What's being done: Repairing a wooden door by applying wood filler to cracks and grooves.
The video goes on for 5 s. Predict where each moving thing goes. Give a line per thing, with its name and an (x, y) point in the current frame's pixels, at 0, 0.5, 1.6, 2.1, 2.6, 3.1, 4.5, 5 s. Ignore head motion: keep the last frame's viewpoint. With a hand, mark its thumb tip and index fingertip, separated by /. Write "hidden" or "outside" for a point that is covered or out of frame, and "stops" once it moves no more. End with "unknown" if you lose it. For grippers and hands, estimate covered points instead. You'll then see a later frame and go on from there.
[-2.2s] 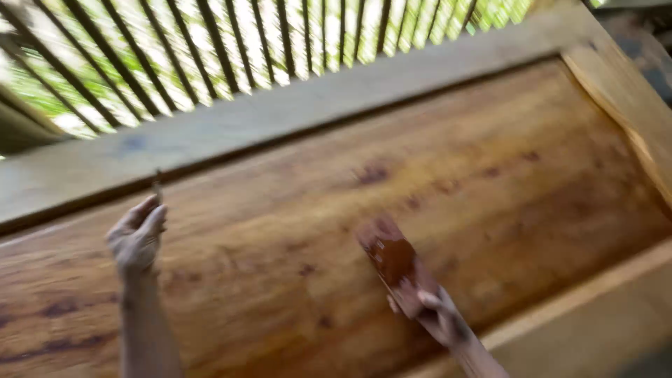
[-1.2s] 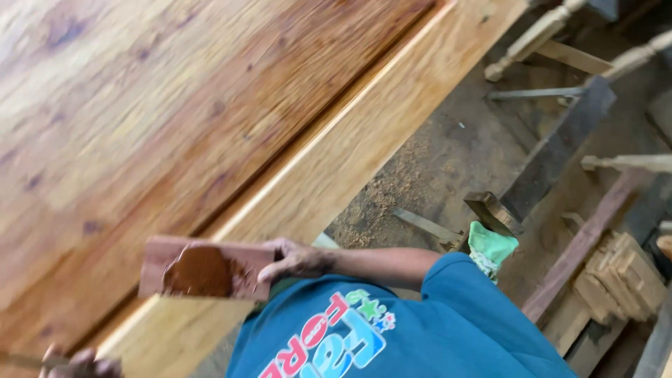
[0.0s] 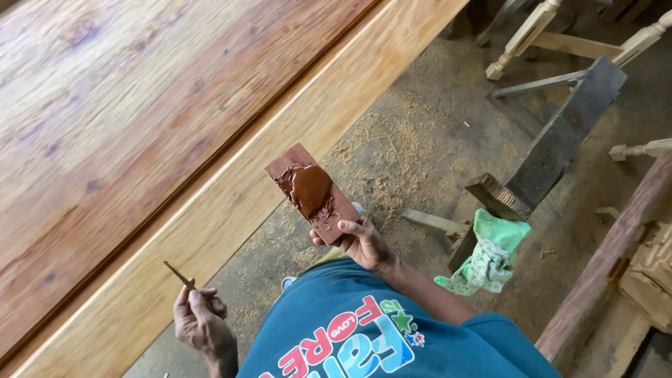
small wooden block with brown filler: (313, 194) (445, 136) outside outside outside outside outside outside
thin applicator stick: (186, 281) (304, 119) (371, 4) outside outside outside outside outside
left hand: (193, 291)/(191, 281) (310, 130)/(312, 126) (383, 11)/(382, 13) outside outside outside outside outside
right hand: (341, 228)/(323, 207) (461, 166)/(452, 150) (561, 9)/outside outside outside outside outside outside

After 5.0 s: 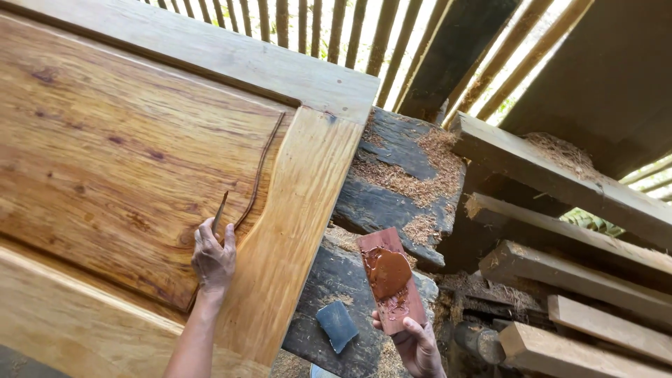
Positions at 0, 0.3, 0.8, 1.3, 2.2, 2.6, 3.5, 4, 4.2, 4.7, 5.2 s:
small wooden block with brown filler: (392, 280) (394, 270) (365, 269) (315, 285) (183, 351) (120, 353) (36, 228) outside outside outside outside
thin applicator stick: (219, 213) (239, 238) (277, 286) (225, 322) outside outside outside outside outside outside outside
left hand: (230, 228)/(212, 221) (244, 258)/(239, 247) (277, 299)/(276, 293) (229, 340)/(223, 332) outside outside outside outside outside outside outside
right hand: (405, 321)/(396, 293) (408, 315)/(400, 285) (385, 316)/(375, 279) (335, 333)/(325, 297) outside/(196, 369) outside/(145, 361) (47, 258)/(58, 246) outside outside outside outside

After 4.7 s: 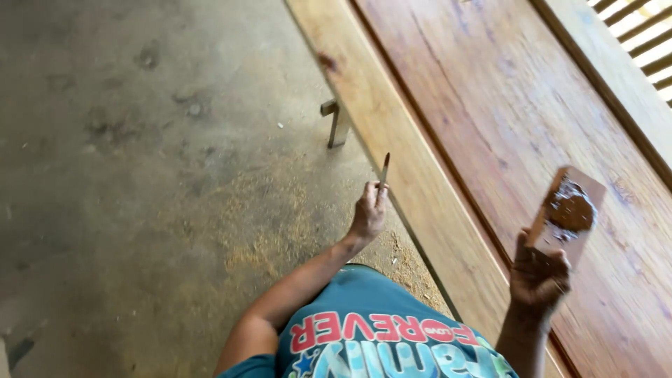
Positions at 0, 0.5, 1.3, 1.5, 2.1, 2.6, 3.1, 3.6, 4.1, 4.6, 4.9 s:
small wooden block with brown filler: (567, 216) (506, 163) (458, 150) (453, 138) (455, 130) (426, 102) (453, 110) (447, 101) (454, 92) (370, 56) (331, 39)
thin applicator stick: (383, 176) (392, 144) (373, 127) (372, 121) (376, 89) outside outside (408, 10) outside (245, 1) outside
left hand: (383, 189)/(387, 189) (386, 154)/(388, 152) (358, 129)/(365, 124) (360, 124)/(362, 123) (365, 97)/(369, 102) outside outside (395, 13)/outside outside (233, 7)/(245, 10) outside
right hand: (557, 253)/(554, 232) (501, 194)/(496, 194) (430, 155)/(463, 161) (424, 142)/(453, 154) (425, 138)/(449, 146) (420, 120)/(411, 118) (446, 126)/(440, 125) (443, 118)/(436, 117) (448, 113)/(440, 112) (352, 76)/(351, 75) (306, 55)/(315, 63)

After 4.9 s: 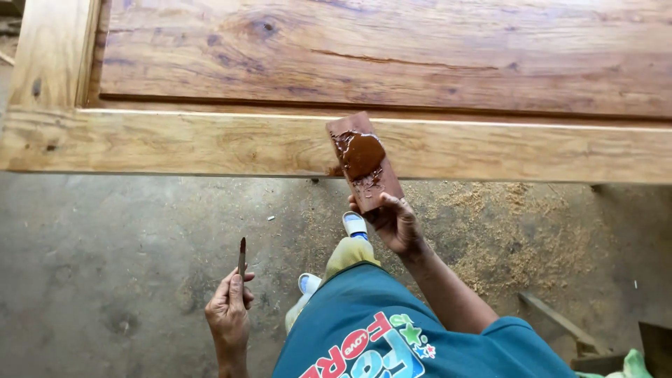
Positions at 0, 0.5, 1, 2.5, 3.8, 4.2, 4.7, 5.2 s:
small wooden block with brown filler: (364, 162) (445, 134) (458, 61) (412, 37) (408, 34) (409, 34) (408, 40) (422, 73)
thin applicator stick: (242, 264) (247, 201) (275, 11) (374, 18) (378, 25) (381, 37) (318, 13) (306, 21)
left hand: (240, 280)/(245, 267) (254, 217)/(258, 208) (285, 22)/(288, 26) (366, 21)/(369, 13) (371, 26)/(372, 22) (375, 39)/(377, 35) (319, 23)/(318, 17) (303, 28)/(301, 26)
right hand: (385, 199)/(367, 187) (447, 171)/(436, 152) (470, 89)/(457, 80) (433, 62)/(428, 53) (432, 51)/(425, 47) (432, 50)/(426, 46) (433, 56)/(420, 54) (456, 78)/(426, 82)

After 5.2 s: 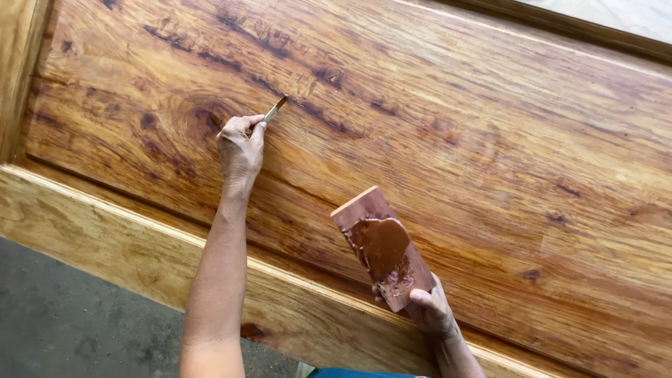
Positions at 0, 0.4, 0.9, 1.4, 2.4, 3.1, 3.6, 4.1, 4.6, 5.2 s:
thin applicator stick: (269, 114) (266, 113) (271, 114) (278, 115) (292, 125) (281, 121) (272, 113) (284, 119) (270, 112) (276, 120)
left hand: (261, 124)/(261, 119) (259, 124)/(259, 117) (264, 132)/(263, 117) (273, 138)/(271, 122) (284, 147)/(284, 129) (273, 138)/(273, 125) (265, 134)/(265, 116) (276, 139)/(275, 121) (262, 130)/(262, 118) (267, 136)/(268, 121)

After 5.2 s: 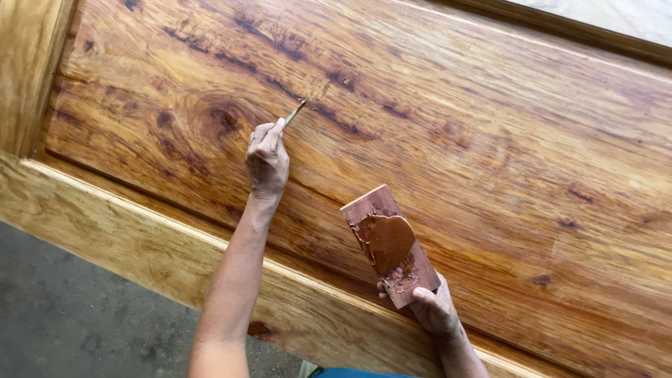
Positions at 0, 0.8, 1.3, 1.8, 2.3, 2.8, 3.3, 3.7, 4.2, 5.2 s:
small wooden block with brown filler: (390, 247) (389, 247) (390, 247) (390, 248) (391, 249) (392, 248) (391, 245) (392, 245) (391, 239) (390, 204)
thin applicator stick: (289, 119) (284, 114) (282, 113) (293, 120) (301, 126) (299, 123) (282, 114) (279, 115) (300, 151) (324, 208)
left hand: (279, 134)/(280, 120) (278, 132)/(277, 116) (274, 132)/(276, 117) (283, 136)/(285, 122) (296, 139)/(299, 128) (294, 134)/(296, 128) (279, 125)/(282, 115) (272, 130)/(275, 121) (294, 164)/(296, 148) (316, 217)/(319, 209)
right hand: (415, 294)/(396, 261) (415, 295)/(397, 261) (415, 294)/(396, 260) (416, 296)/(397, 262) (417, 297)/(397, 263) (418, 297)/(398, 265) (416, 294)/(396, 263) (416, 293)/(397, 262) (413, 285)/(398, 257) (414, 248)/(407, 225)

